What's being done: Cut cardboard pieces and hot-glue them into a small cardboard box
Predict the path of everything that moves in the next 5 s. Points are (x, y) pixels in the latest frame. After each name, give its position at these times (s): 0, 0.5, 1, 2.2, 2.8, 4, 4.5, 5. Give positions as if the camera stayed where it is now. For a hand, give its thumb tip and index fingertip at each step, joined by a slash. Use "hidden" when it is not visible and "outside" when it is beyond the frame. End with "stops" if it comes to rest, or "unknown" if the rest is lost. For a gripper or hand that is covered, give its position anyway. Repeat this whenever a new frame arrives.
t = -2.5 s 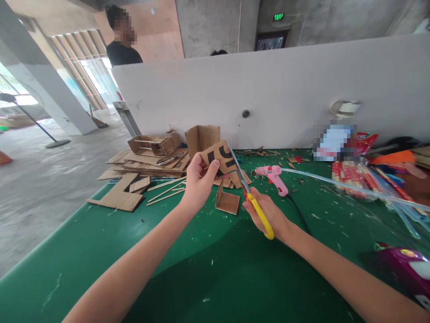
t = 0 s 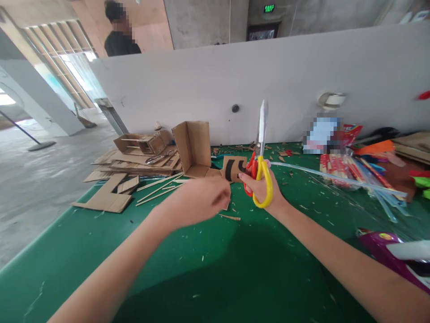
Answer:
scissors with red and yellow handles: hidden (256, 158) hidden (236, 183) (244, 200) (240, 182) stops
cardboard square with black print: hidden (234, 169) hidden (214, 166) (231, 182) (224, 185) (222, 185) (223, 182)
left hand: (225, 197)/(225, 197) (297, 318)/(291, 310) (234, 187)/(253, 173) (204, 166)/(211, 160) (223, 177)/(228, 175) (217, 179)/(218, 181) (214, 176)/(216, 182) (214, 176)/(216, 183)

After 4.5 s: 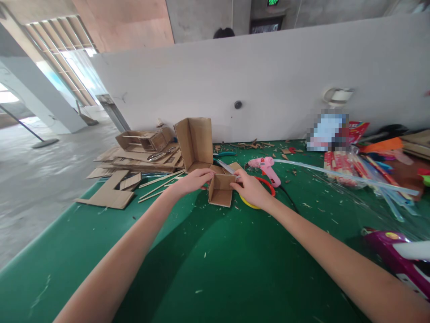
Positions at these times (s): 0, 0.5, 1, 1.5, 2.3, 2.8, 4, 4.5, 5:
cardboard square with black print: (224, 182) (226, 179) (226, 184) (226, 184) (225, 186) (225, 186) (221, 191) (225, 193) (225, 193)
small L-shaped cardboard assembly: (220, 195) (220, 193) (219, 198) (219, 198) (218, 199) (218, 199) (202, 202) (207, 211) (209, 215)
left hand: (216, 173)/(218, 179) (216, 173)/(218, 180) (219, 176)/(221, 181) (218, 177)/(223, 175) (219, 177)/(222, 176) (219, 177)/(222, 177) (193, 190)/(194, 192) (200, 193)/(197, 199) unknown
right hand: (232, 184)/(231, 179) (234, 178)/(232, 176) (227, 184)/(220, 174) (232, 186)/(220, 172) (232, 187)/(229, 183) (231, 187)/(230, 183) (228, 197)/(226, 192) (243, 198)/(253, 191) (252, 188)/(250, 182)

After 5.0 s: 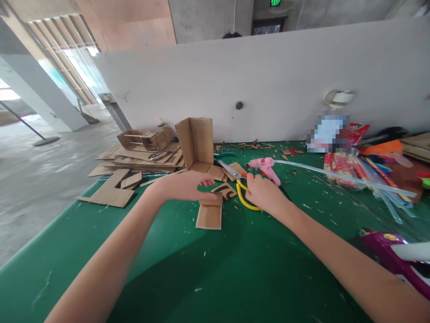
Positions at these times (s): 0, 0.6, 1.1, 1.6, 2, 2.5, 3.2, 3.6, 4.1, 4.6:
scissors with red and yellow handles: (242, 181) (220, 153) (164, 132) (155, 207) (160, 201) (158, 204) stops
pink hot glue gun: (265, 166) (265, 166) (265, 166) (266, 167) (273, 163) (270, 178) (274, 171) (285, 167) (303, 162) (305, 162)
right hand: (252, 188)/(250, 182) (233, 177)/(226, 151) (245, 190)/(251, 190) (271, 182)/(278, 178) (269, 176)/(268, 171) (261, 184)/(263, 188) (262, 181)/(261, 181) (272, 173)/(271, 177) (288, 167)/(288, 168) (292, 168)/(293, 168)

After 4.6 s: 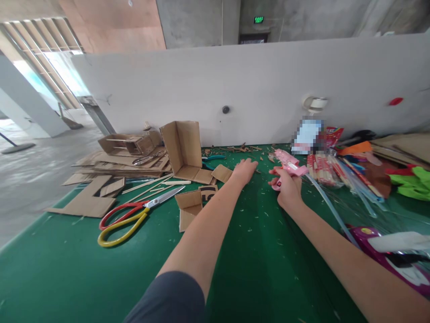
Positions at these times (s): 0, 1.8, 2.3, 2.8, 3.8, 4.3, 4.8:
pink hot glue gun: (288, 163) (266, 168) (267, 167) (264, 168) (263, 168) (262, 169) (260, 168)
left hand: (249, 170)/(255, 169) (152, 231)/(147, 227) outside (247, 242)/(242, 224) unknown
right hand: (275, 168)/(276, 169) (257, 174)/(257, 174) (258, 173)/(258, 175) (256, 174)/(256, 177) (255, 175)/(255, 177) stops

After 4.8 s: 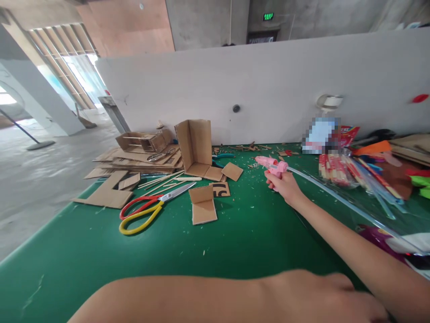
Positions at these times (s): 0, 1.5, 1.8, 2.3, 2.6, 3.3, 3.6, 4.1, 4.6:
cardboard square with black print: (220, 189) (230, 214) (209, 204) (203, 202) (207, 209) (197, 194) (203, 192) (219, 193) (226, 191)
pink hot glue gun: (272, 165) (274, 168) (259, 177) (258, 186) (257, 194) (253, 193) (263, 183) (266, 180) (268, 180)
left hand: outside (231, 200)/(229, 192) (212, 206)/(210, 190) (203, 204)/(202, 201) (207, 204)/(204, 194) (192, 194)/(193, 183) (198, 189)/(212, 181) (225, 185)/(230, 179) (234, 182)/(226, 183)
right hand: (265, 174)/(265, 176) (266, 174)/(263, 177) (254, 185)/(253, 186) (251, 194)/(246, 200) (250, 202)/(249, 211) (246, 202)/(246, 208) (257, 186)/(254, 199) (261, 181)/(256, 192) (260, 182)/(256, 190)

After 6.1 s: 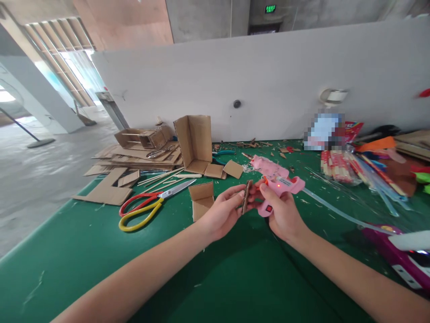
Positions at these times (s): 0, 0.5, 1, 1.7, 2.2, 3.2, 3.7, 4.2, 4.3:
cardboard square with black print: (246, 197) (209, 194) (213, 203) stops
pink hot glue gun: (275, 176) (264, 190) (259, 207) (257, 204) (255, 207) (252, 217) (255, 206) (254, 213) (255, 209)
left hand: (249, 191)/(249, 189) (214, 188)/(217, 188) (215, 192)/(216, 199) stops
right hand: (259, 185)/(255, 188) (252, 194)/(250, 202) (244, 214)/(253, 220) (243, 213)/(254, 221) (241, 215)/(250, 220) (239, 226)/(253, 229) (241, 216)/(251, 221) (239, 221)/(254, 225) (240, 220)/(254, 224)

